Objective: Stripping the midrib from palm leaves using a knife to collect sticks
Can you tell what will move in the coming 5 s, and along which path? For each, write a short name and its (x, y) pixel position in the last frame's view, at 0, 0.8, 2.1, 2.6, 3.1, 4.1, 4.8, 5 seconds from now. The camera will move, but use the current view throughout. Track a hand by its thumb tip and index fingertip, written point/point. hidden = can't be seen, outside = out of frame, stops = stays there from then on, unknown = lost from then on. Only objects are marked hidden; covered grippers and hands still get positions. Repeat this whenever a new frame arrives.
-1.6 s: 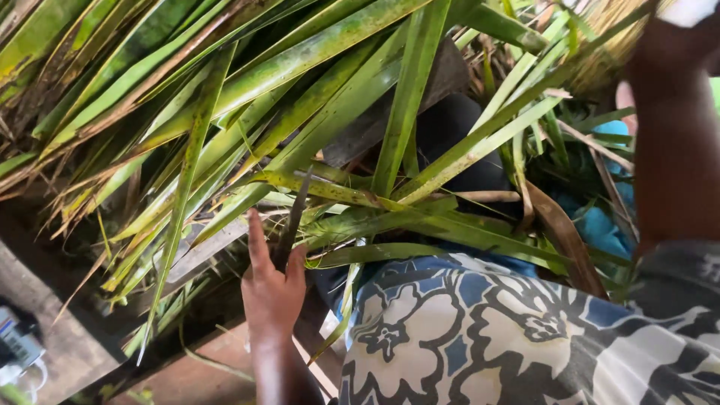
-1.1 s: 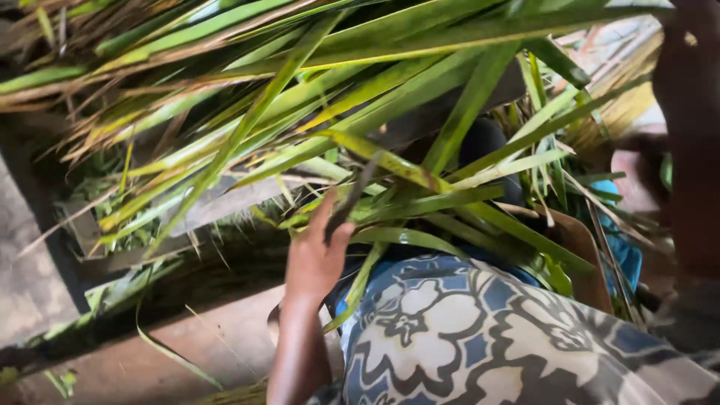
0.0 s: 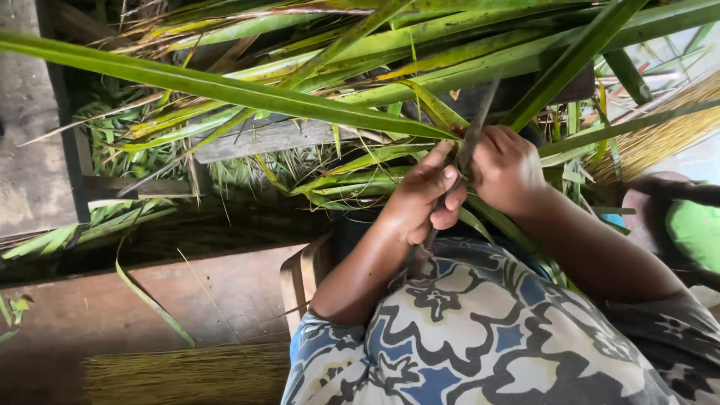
knife: (461, 163) (433, 156) (339, 136) (327, 131) (285, 106) (464, 154) (481, 148) (460, 135)
palm leaf with midrib: (231, 92) (320, 82) (391, 115) (422, 134) (401, 159) (417, 36) (355, 26) (372, 34)
left hand: (452, 172)/(454, 138) (426, 157)/(432, 140) (336, 131)/(338, 122) (320, 125)/(319, 104) (287, 142)/(274, 111) (458, 159)/(472, 118) (477, 150)/(487, 115) (460, 137)/(464, 105)
right hand: (480, 149)/(475, 144) (463, 157)/(461, 146) (634, 159)/(614, 163) unknown

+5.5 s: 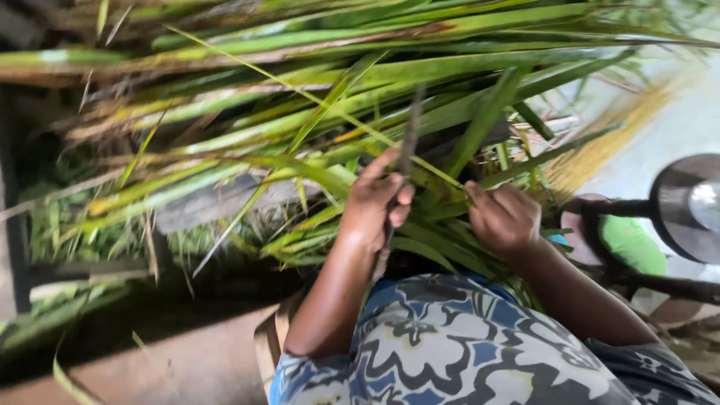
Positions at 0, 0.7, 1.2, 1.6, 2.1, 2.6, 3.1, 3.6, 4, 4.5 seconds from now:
knife: (401, 174) (328, 166) (278, 161) (234, 168) (459, 186) (442, 182) (451, 200) (394, 163) (374, 157) (322, 149)
palm leaf with midrib: (321, 104) (392, 153) (410, 162) (504, 53) (318, 58) (356, 99) (362, 108) (364, 114) (386, 135) (374, 134)
left hand: (397, 177)/(397, 149) (323, 155)/(324, 138) (272, 154)/(269, 135) (231, 154)/(219, 124) (450, 192)/(457, 151) (434, 185)/(439, 153) (445, 203)/(450, 166) (389, 168)/(391, 135) (374, 166)/(369, 134) (319, 153)/(314, 119)
right hand: (476, 205)/(470, 188) (558, 206)/(555, 210) (596, 201)/(591, 201) (649, 195)/(644, 191) (483, 170)/(481, 162) (477, 180)/(474, 174) (474, 181)/(472, 180) (483, 194)/(484, 190) (517, 204)/(516, 203) (553, 205)/(542, 198)

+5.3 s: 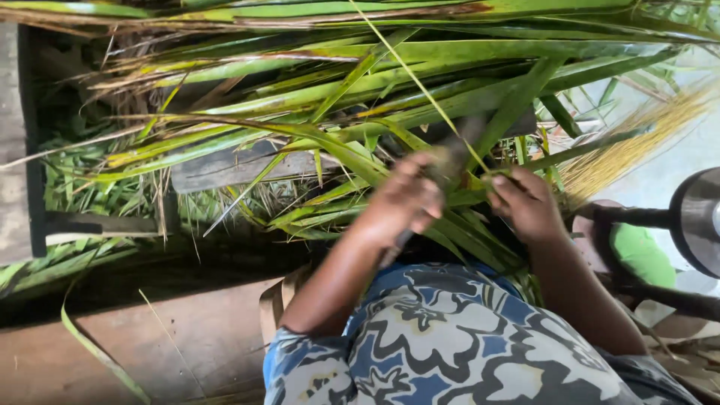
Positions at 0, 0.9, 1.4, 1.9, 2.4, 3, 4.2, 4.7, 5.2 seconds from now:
knife: (436, 180) (427, 160) (378, 139) (430, 162) (423, 162) (391, 147) (326, 148) (446, 167) (421, 139)
palm leaf with midrib: (419, 84) (385, 101) (378, 112) (384, 93) (379, 100) (384, 118) hidden (515, 143) (493, 137)
left hand: (427, 182)/(430, 148) (417, 166)/(422, 140) (372, 145)/(377, 117) (418, 174)/(424, 145) (412, 171)/(415, 142) (383, 156)/(384, 126) (322, 158)/(321, 122) (441, 173)/(447, 128) (420, 152)/(414, 116)
right hand: (498, 175)/(503, 188) (486, 190)/(489, 203) (511, 209)/(503, 215) (473, 194)/(458, 182) (475, 188)/(467, 181) (502, 211)/(496, 205) (681, 153)/(666, 152) (551, 154)/(565, 152) (519, 165)/(509, 163)

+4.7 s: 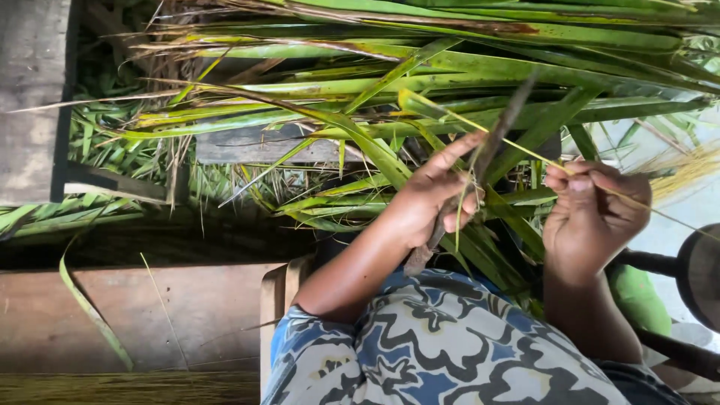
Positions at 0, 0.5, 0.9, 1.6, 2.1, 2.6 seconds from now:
knife: (472, 174) (451, 144) (425, 138) (419, 153) (404, 151) (406, 138)
palm leaf with midrib: (546, 161) (523, 153) (496, 149) (451, 144) (451, 161) (449, 164)
left hand: (468, 179)/(479, 136) (448, 157)/(448, 121) (423, 143)/(421, 115) (412, 150)/(407, 120) (399, 147)/(402, 123) (403, 148)/(398, 116)
right hand: (579, 176)/(595, 176) (543, 184)/(534, 181) (556, 188)/(558, 159) (465, 158)/(455, 153) (461, 176)/(455, 164) (464, 181)/(454, 167)

